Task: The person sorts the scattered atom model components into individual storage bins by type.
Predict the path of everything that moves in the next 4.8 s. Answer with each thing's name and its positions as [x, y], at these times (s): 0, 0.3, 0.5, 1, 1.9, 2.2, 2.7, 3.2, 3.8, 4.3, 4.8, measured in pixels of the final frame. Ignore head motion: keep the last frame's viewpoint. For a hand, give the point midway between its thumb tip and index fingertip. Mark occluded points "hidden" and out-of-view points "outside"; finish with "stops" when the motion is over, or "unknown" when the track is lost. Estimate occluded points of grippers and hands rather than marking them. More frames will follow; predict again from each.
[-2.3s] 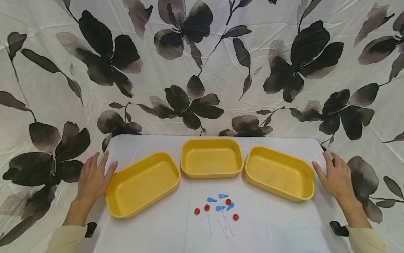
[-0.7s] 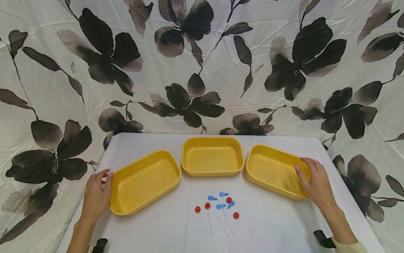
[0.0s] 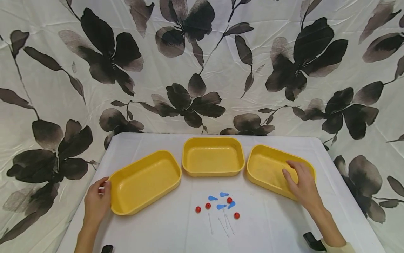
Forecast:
red atom ball: [229, 200] [229, 200] [229, 200] [229, 200] [229, 200] [229, 200] [229, 200] [227, 200] [222, 191] [214, 183] [206, 177]
right hand: [278, 167] [271, 168] [267, 169] [258, 171] [239, 180] [230, 185] [221, 196] [219, 202] [214, 194] [206, 185] [198, 180]

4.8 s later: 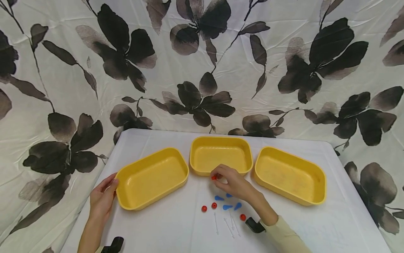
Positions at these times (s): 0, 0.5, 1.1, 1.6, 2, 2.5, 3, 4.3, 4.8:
red atom ball: [215, 177] [206, 172] [193, 168] [182, 168] [173, 172] [169, 176] [170, 178] hidden [182, 179]
right hand: [206, 180] [198, 174] [185, 170] [174, 170] [167, 174] [162, 178] [163, 181] [165, 174] [175, 171]

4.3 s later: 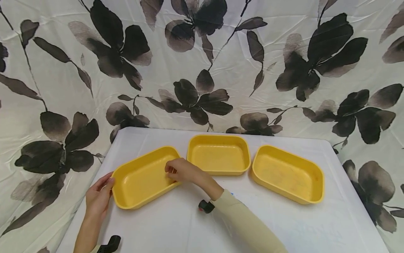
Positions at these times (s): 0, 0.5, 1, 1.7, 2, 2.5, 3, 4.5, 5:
red atom ball: [211, 204] [211, 204] [211, 204] [211, 204] [211, 204] [211, 204] [211, 205] [197, 186] [190, 177]
right hand: [162, 174] [171, 170] [182, 174] [195, 185] [199, 191] [202, 199] [202, 205] [189, 187] [182, 178]

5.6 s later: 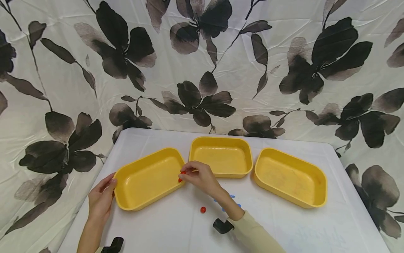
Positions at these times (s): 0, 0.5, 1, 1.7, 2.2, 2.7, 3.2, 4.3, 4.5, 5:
red atom ball: [184, 172] [177, 169] [170, 170] [167, 176] hidden hidden hidden [173, 186] stops
right hand: [176, 174] [169, 170] [162, 170] [159, 179] [161, 185] [162, 186] [161, 180] [173, 172] [176, 173] [184, 180]

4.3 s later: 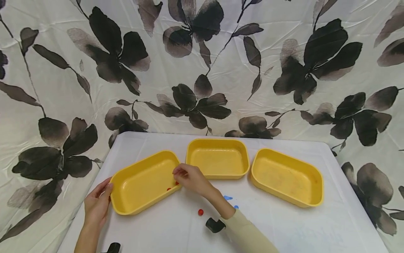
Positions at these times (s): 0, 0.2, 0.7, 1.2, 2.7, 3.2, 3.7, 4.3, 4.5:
red atom ball: [201, 212] [201, 212] [201, 212] [201, 212] [206, 217] [201, 209] [195, 200] [186, 189] [183, 186]
right hand: [170, 175] [173, 175] [180, 183] [186, 196] [197, 218] [193, 211] [188, 201] [179, 190] [176, 187]

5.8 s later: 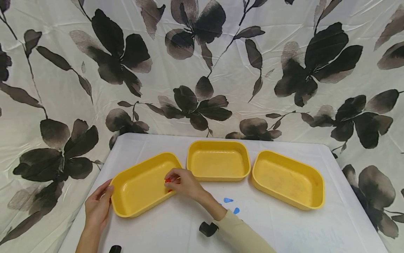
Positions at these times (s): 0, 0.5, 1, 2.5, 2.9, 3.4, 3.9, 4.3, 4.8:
red atom ball: [168, 181] [161, 183] [160, 184] hidden hidden hidden [164, 194] stops
right hand: [161, 182] [154, 185] [152, 186] [153, 193] [154, 189] [158, 184] [165, 181] [171, 182] [181, 185]

